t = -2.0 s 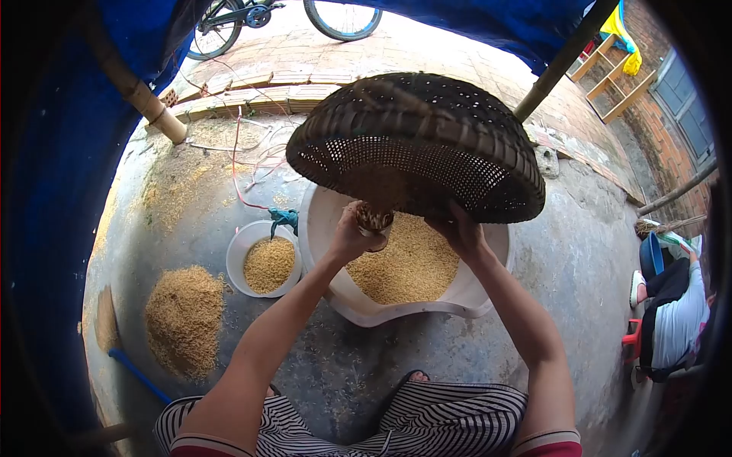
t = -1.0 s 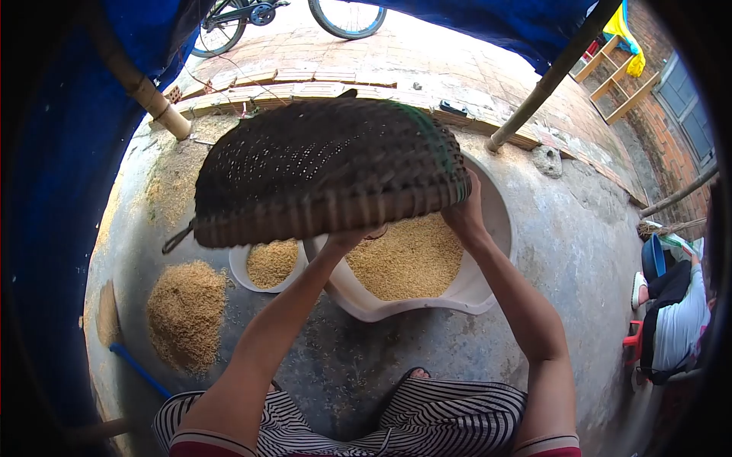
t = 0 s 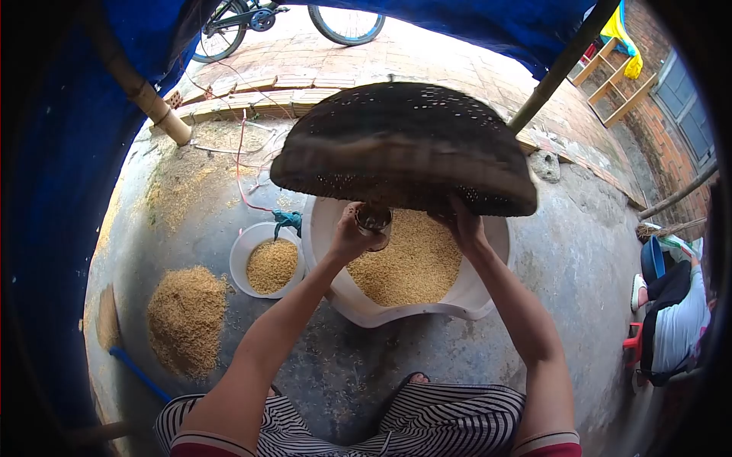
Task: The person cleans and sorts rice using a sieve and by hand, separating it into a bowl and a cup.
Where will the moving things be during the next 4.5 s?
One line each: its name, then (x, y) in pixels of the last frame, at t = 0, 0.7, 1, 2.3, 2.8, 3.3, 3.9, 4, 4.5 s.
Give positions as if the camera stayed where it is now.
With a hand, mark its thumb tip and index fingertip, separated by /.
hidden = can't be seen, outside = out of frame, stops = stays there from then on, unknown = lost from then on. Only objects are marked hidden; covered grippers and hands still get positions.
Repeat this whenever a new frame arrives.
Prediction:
dark woven bamboo sieve: (405, 149) (424, 141) (440, 150) (440, 155) (454, 160) (415, 207) stops
small metal cup: (373, 221) (380, 231) (383, 228) (225, 242) (301, 205) (242, 184) (288, 198) (291, 199) (293, 202)
left hand: (383, 237)/(368, 206) (383, 247)/(370, 210) (389, 243)/(375, 206) (254, 249)/(251, 244) (302, 228)/(303, 174) (251, 194)/(229, 168) (290, 210)/(277, 185) (292, 208)/(283, 186) (253, 237)/(253, 212)
right hand: (452, 194)/(444, 189) (466, 200)/(466, 194) (463, 213)/(459, 209) (455, 219)/(451, 220) (460, 228)/(457, 221) (452, 251)/(447, 256) stops

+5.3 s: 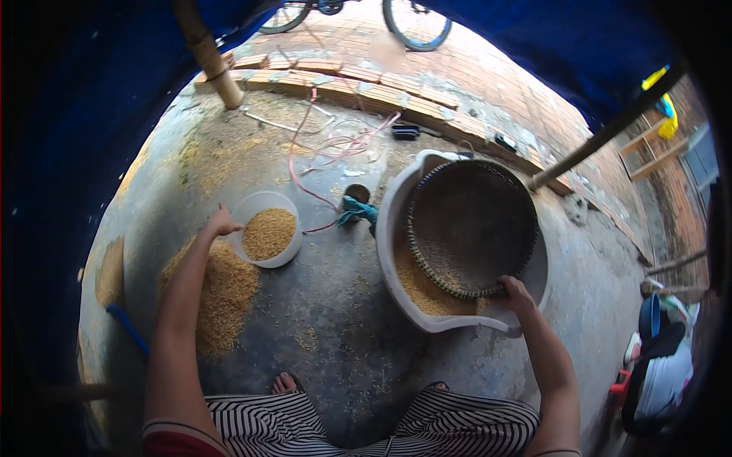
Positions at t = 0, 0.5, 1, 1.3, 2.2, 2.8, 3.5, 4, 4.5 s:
dark woven bamboo sieve: (471, 228) (484, 169) (502, 182) (493, 191) (500, 197) (473, 225) (458, 224) stops
left hand: (238, 224)/(222, 206) (436, 212)/(427, 183) (448, 204)/(460, 162) (439, 214)/(461, 174) (444, 213)/(471, 178) (431, 224)/(447, 180) (425, 224)/(418, 184) (426, 225)/(423, 190) (424, 227)/(423, 191)
right hand: (499, 278)/(494, 280) (498, 238)/(486, 237) (482, 272)/(494, 256) (449, 289)/(456, 273) (442, 284)/(437, 272) (461, 287)/(470, 286) (487, 246)/(494, 237) (444, 282)/(460, 270) (457, 300)/(459, 303)

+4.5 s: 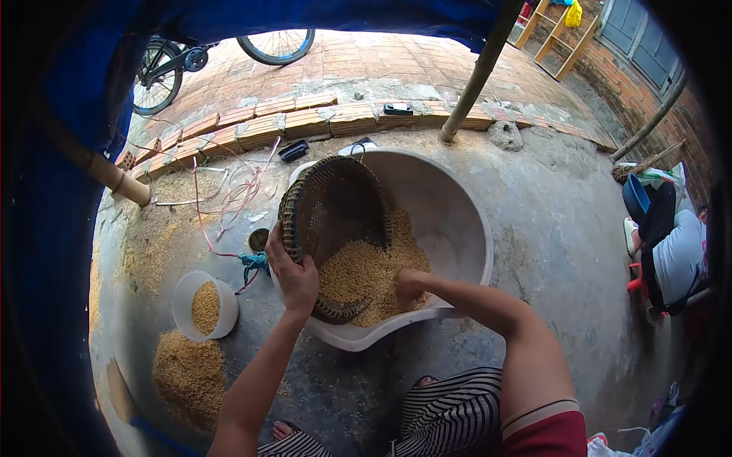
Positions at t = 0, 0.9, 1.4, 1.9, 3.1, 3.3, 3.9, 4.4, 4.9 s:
dark woven bamboo sieve: (336, 236) (314, 214) (349, 208) (338, 221) (388, 226) (373, 234) (376, 240) (359, 253) (323, 269)
large white plastic basin: (383, 244) (383, 244) (383, 244) (383, 244) (383, 244) (383, 244) (383, 244) (353, 253) (335, 263)
left hand: (301, 254)/(278, 223) (264, 246)/(237, 215) (301, 254)/(271, 227) (288, 238)/(266, 202) (335, 266)/(317, 244) (329, 264)/(306, 248) (287, 277)/(248, 245) (276, 282)/(245, 252) (255, 277)/(230, 236)
right hand: (398, 295)/(404, 295) (399, 213)/(395, 227) (431, 186)/(416, 192) (410, 242)/(406, 244) (449, 215)/(456, 218) (444, 227)/(454, 224) (427, 239)/(446, 218) (408, 272)/(404, 246) (369, 237)/(367, 222)

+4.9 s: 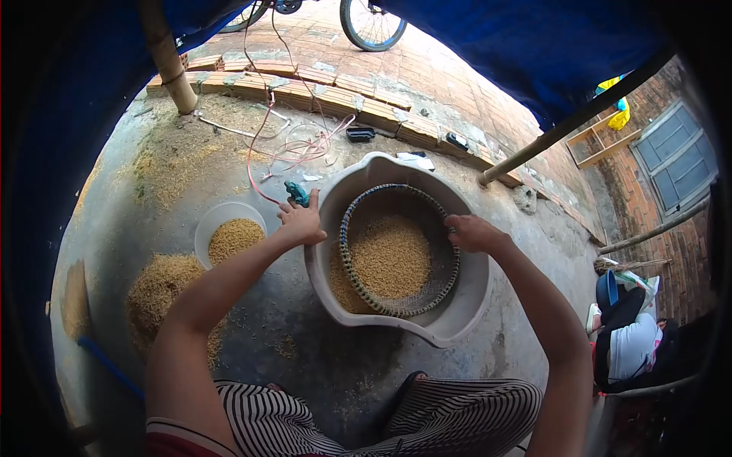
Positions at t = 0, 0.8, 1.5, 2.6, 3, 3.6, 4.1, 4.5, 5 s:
dark woven bamboo sieve: (399, 249) (405, 249) (402, 249) (414, 235) (410, 243) (407, 223) (418, 238) (405, 222) (402, 215)
left hand: (320, 234)/(312, 186) (359, 236)/(348, 221) (350, 241)/(333, 224) (377, 201)/(366, 193) (373, 207)/(365, 186) (335, 202)/(333, 176) (362, 210)/(353, 188) (344, 212)/(338, 188) (343, 200)/(343, 170)
right hand: (454, 238)/(450, 227) (458, 263)/(460, 263) (446, 260)/(457, 247) (459, 253)/(461, 258) (452, 268)/(453, 269) (469, 248)/(475, 245) (472, 262)/(476, 260) (455, 237)/(461, 234) (443, 244)/(452, 237)

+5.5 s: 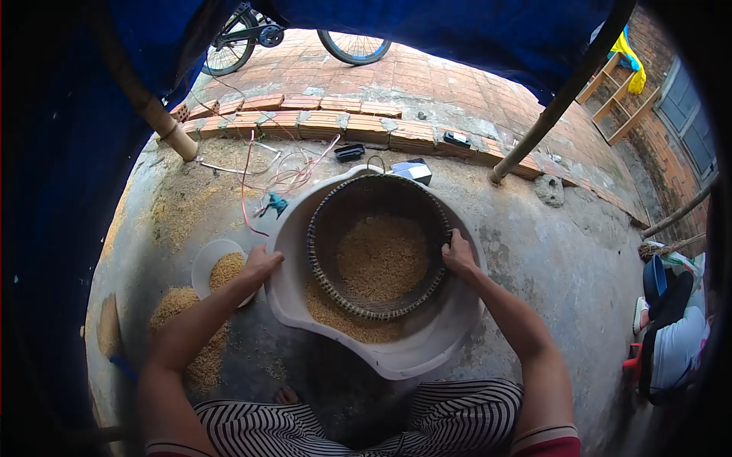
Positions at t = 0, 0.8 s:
dark woven bamboo sieve: (379, 246) (410, 223)
large white plastic basin: (375, 271) (398, 243)
left hand: (282, 256)/(283, 253) (318, 239)/(309, 242)
right hand: (447, 244)/(453, 236) (458, 246)/(463, 253)

